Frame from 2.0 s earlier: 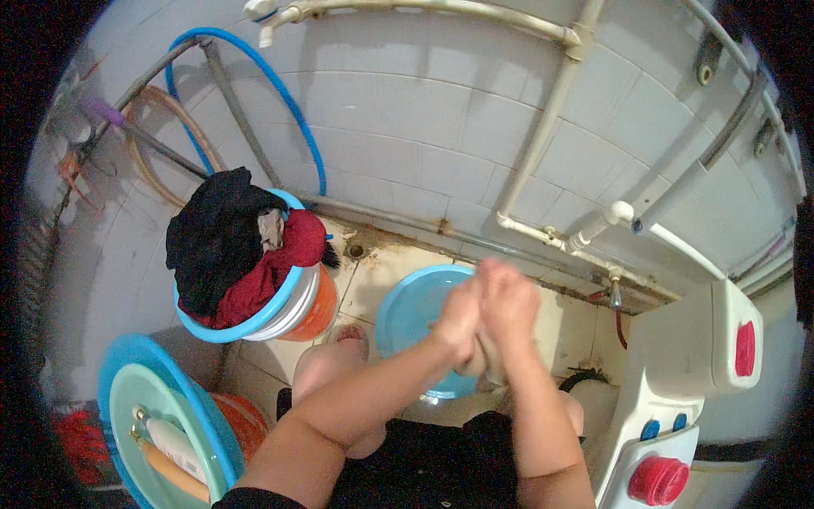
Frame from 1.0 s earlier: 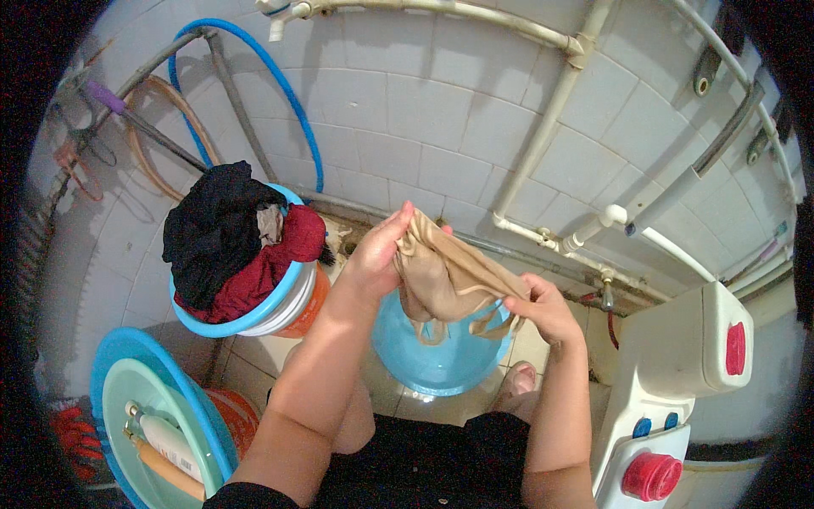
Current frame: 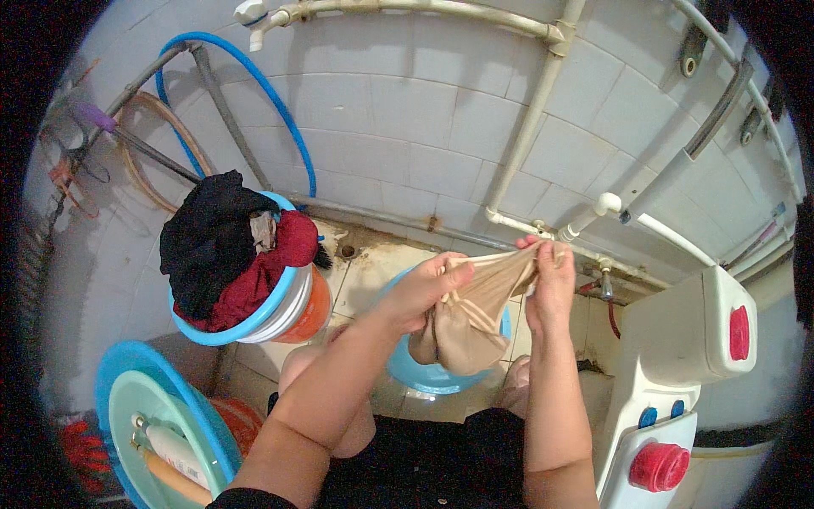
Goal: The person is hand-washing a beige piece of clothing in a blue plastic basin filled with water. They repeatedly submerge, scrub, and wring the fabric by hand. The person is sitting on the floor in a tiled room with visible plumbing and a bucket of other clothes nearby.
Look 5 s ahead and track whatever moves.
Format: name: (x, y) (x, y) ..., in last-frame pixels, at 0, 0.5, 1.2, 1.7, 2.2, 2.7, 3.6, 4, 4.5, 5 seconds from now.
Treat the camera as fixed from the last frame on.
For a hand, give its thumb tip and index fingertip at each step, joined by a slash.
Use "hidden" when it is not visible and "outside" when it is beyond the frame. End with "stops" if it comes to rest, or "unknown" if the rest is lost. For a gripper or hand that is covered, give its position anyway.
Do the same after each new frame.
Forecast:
beige bra: (471, 313) (490, 320) (474, 306) (468, 300) (496, 292) (502, 287) (505, 311) (530, 302) (519, 306) (527, 304)
left hand: (467, 257)/(475, 270) (457, 257)/(467, 282) (455, 246)/(483, 264) (441, 235)/(472, 238) (462, 245)/(490, 242) (458, 238)/(491, 230) (501, 282)/(511, 265) (454, 235)/(507, 254) (503, 314)/(508, 288) (495, 290)/(505, 287)
right hand: (544, 240)/(539, 241) (428, 299)/(443, 287) (557, 248)/(548, 249) (488, 281)/(470, 275) (529, 270)/(529, 234) (544, 257)/(531, 234) (539, 257)/(518, 249) (568, 258)/(550, 247) (561, 263)/(537, 249) (595, 256)/(583, 240)

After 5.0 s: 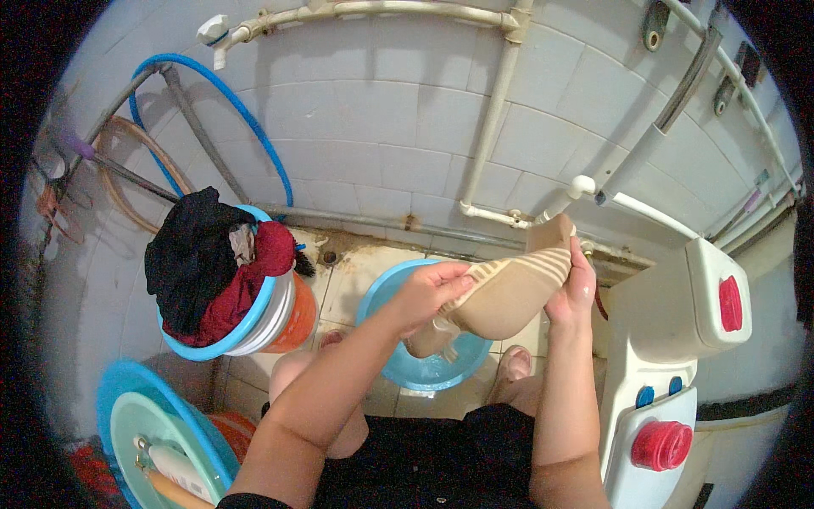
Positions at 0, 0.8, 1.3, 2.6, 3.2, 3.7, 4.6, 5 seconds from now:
beige bra: (506, 293) (414, 246) (458, 304) (458, 293) (454, 318) (425, 291) (416, 275) (408, 270)
left hand: (472, 281)/(482, 278) (451, 257)/(457, 234) (454, 274)/(457, 233) (417, 234)/(434, 242) (460, 275)/(462, 283) (386, 210)/(400, 218) (325, 200)/(356, 205) (324, 201)/(354, 206)
right hand: (573, 239)/(559, 225) (444, 294)/(474, 239) (473, 262)/(468, 249) (494, 261)/(485, 268) (475, 275)/(469, 286) (474, 293)/(472, 294) (507, 256)/(502, 257) (499, 266)/(487, 268)

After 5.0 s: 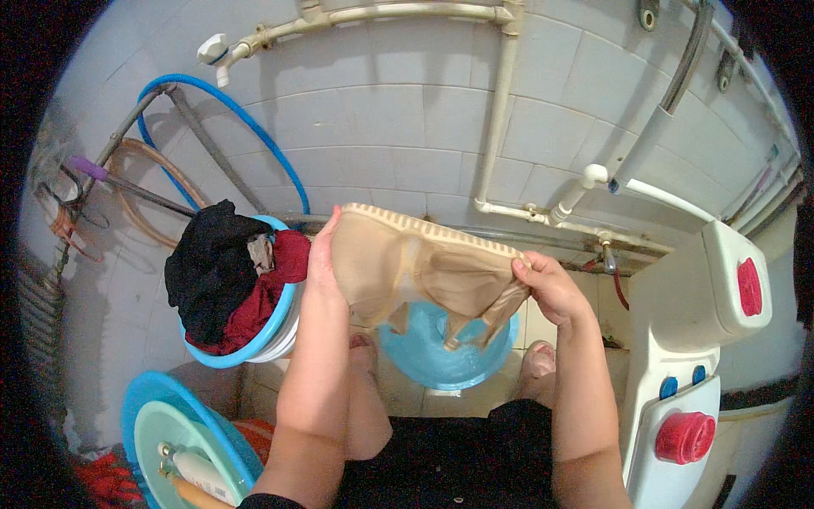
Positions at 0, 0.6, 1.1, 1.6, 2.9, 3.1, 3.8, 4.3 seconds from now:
beige bra: (425, 270) (442, 273) (447, 270) (468, 279) (440, 280) (419, 271) (480, 273) (473, 299)
left hand: (338, 207)/(368, 211) (351, 208)/(382, 212) (359, 208)/(387, 210) (423, 229)/(456, 230) (410, 229)/(432, 228) (370, 216)/(405, 218) (440, 255)/(486, 269) (451, 282)/(465, 273)
right hand: (515, 261)/(503, 264) (537, 238)/(514, 241) (525, 247)/(512, 238) (518, 240)/(506, 231) (446, 322)/(439, 298) (427, 349)/(421, 329) (478, 271)/(481, 261) (464, 266)/(476, 257)

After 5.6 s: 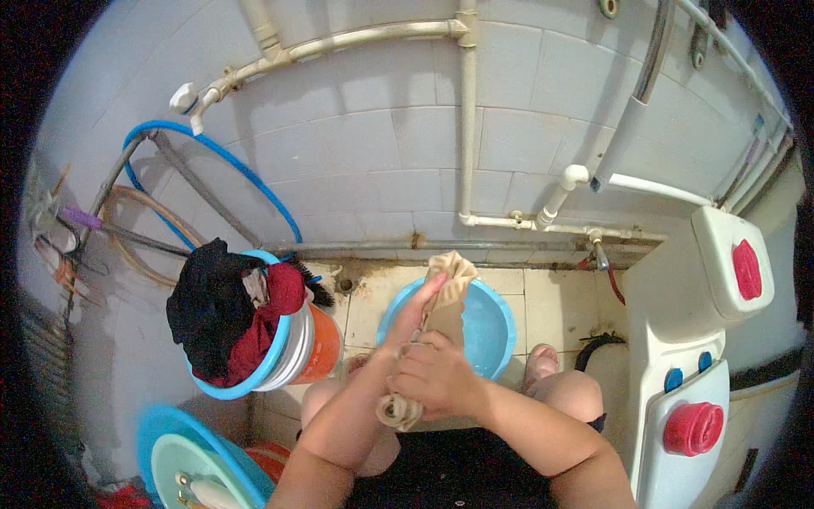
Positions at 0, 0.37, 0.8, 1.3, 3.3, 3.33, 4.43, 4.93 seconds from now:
beige bra: (445, 316) (447, 315) (426, 293) (459, 280) (456, 289) (451, 288) (430, 295) (437, 307)
left hand: (432, 274)/(459, 284) (429, 283)/(451, 286) (378, 266)/(403, 257) (408, 266)/(436, 269) (416, 259)/(445, 268) (417, 259)/(446, 266) (390, 259)/(401, 277) (430, 263)/(451, 273)
right hand: (405, 374)/(403, 367) (425, 327)/(427, 315) (456, 296)/(457, 278) (476, 272)/(474, 262) (469, 283)/(477, 261) (459, 293)/(464, 271) (469, 275)/(453, 273) (428, 342)/(428, 328)

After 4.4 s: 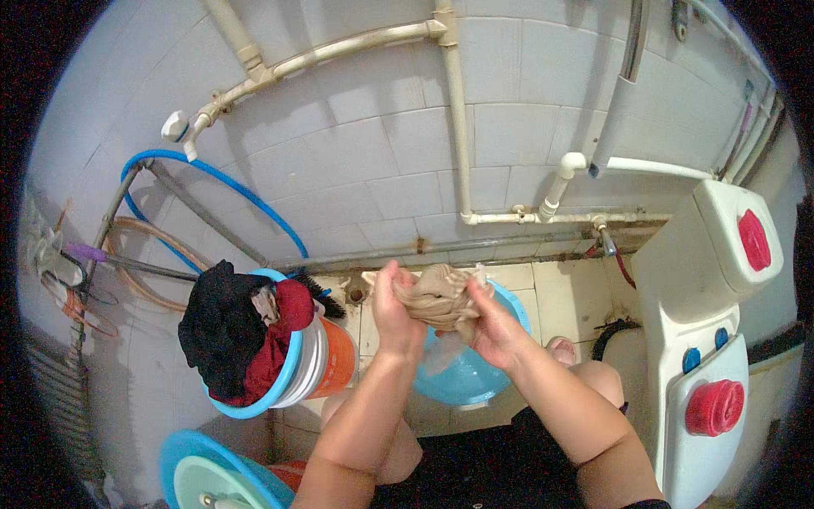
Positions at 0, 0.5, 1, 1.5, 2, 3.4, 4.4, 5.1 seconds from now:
beige bra: (439, 298) (446, 309) (461, 329) (464, 293) (457, 293) (453, 279) (478, 305) (442, 298)
left hand: (395, 265)/(408, 283) (436, 266)/(458, 274) (453, 282)/(458, 290) (422, 263)/(441, 266) (444, 256)/(473, 262) (420, 245)/(455, 246) (448, 284)/(457, 286) (416, 256)/(432, 264)
right hand: (476, 275)/(460, 274) (440, 345)/(438, 331) (448, 325)/(456, 319) (496, 265)/(461, 275) (458, 322)/(473, 327) (484, 299)/(470, 283) (483, 268)/(488, 271) (444, 338)/(438, 328)

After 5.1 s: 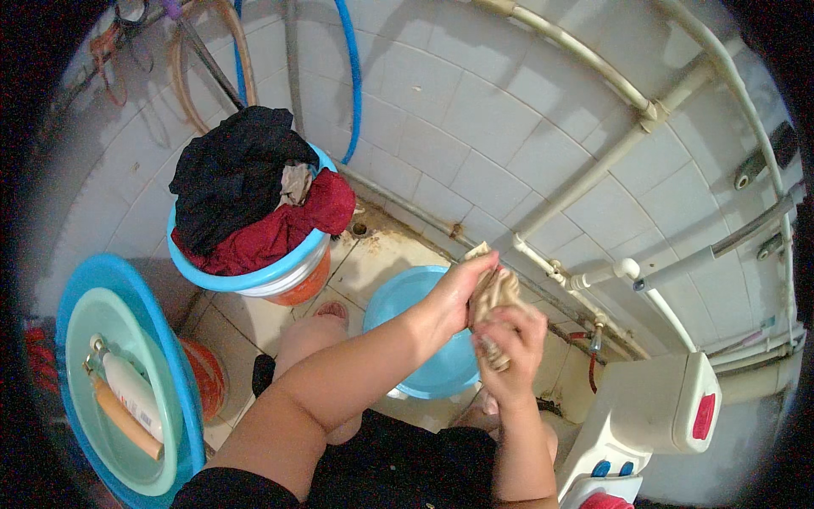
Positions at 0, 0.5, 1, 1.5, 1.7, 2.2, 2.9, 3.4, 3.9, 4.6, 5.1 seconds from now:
beige bra: (495, 300) (507, 326) (499, 300) (522, 307) (508, 292) (485, 318) (494, 313) (491, 301) (478, 290) (501, 295) (475, 328)
left hand: (490, 248)/(497, 264) (509, 271)/(502, 286) (485, 244)/(488, 263) (502, 270)/(529, 286) (496, 245)/(517, 254) (512, 305)/(516, 307) (508, 277)/(508, 286) (482, 230)/(496, 246) (476, 218)/(490, 249) (482, 217)/(501, 250) (496, 228)/(483, 260)
right hand: (476, 336)/(487, 327) (500, 314)/(504, 321) (523, 290)/(514, 283) (546, 309)/(566, 279) (517, 315)/(542, 281) (449, 351)/(460, 338) (508, 306)/(512, 301) (516, 302)/(512, 290) (498, 306)/(502, 285) (546, 298)/(541, 291) (493, 347)/(483, 322)

